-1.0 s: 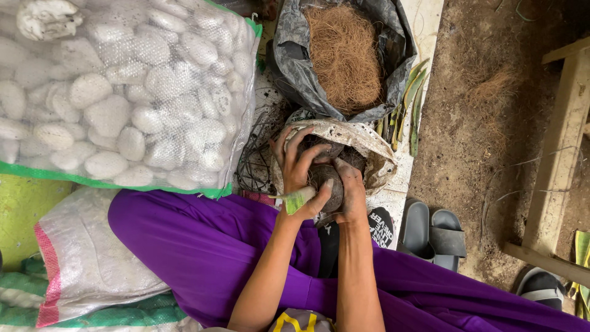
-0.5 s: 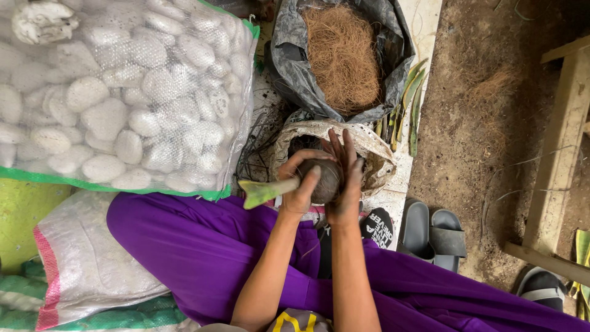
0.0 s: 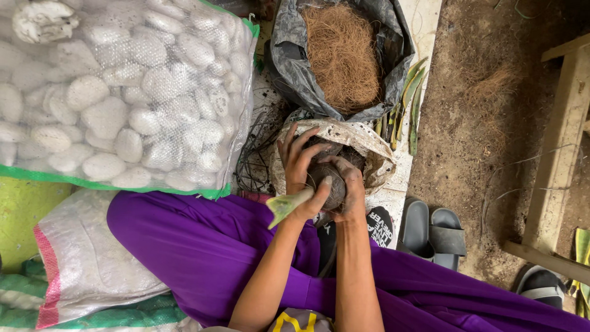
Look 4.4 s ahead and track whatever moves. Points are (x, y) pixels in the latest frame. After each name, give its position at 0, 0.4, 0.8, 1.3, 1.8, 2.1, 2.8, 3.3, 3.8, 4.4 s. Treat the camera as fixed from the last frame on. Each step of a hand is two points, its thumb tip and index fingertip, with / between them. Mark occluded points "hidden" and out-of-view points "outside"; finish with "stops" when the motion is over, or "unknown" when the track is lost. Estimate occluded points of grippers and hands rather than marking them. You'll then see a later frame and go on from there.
left hand: (334, 176)/(327, 148) (318, 161)/(326, 151) (331, 178)/(334, 163) (334, 175)/(324, 140) (327, 168)/(333, 157) (330, 170)/(331, 141) (322, 167)/(329, 157) (328, 175)/(324, 138) (317, 160)/(323, 154) (322, 160)/(318, 138)
right hand: (343, 167)/(323, 161) (348, 164)/(335, 152) (368, 160)/(332, 136) (351, 167)/(329, 164) (336, 165)/(343, 138) (356, 167)/(329, 148) (350, 161)/(343, 134) (343, 167)/(325, 163) (338, 159)/(335, 134) (343, 165)/(331, 156)

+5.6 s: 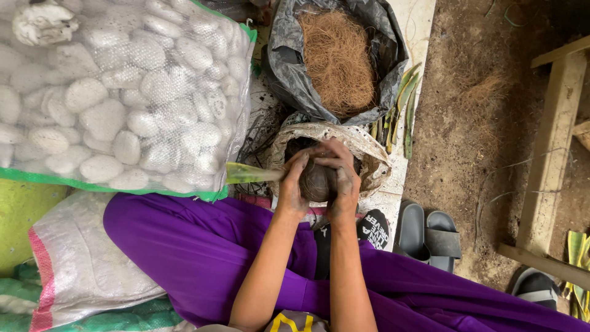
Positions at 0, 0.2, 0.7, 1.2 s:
left hand: (305, 157)/(315, 150) (313, 166)/(320, 164) (317, 166)/(313, 139) (318, 170)/(324, 160)
right hand: (340, 175)/(317, 165) (337, 165)/(332, 142) (331, 169)/(319, 163) (342, 162)/(339, 138)

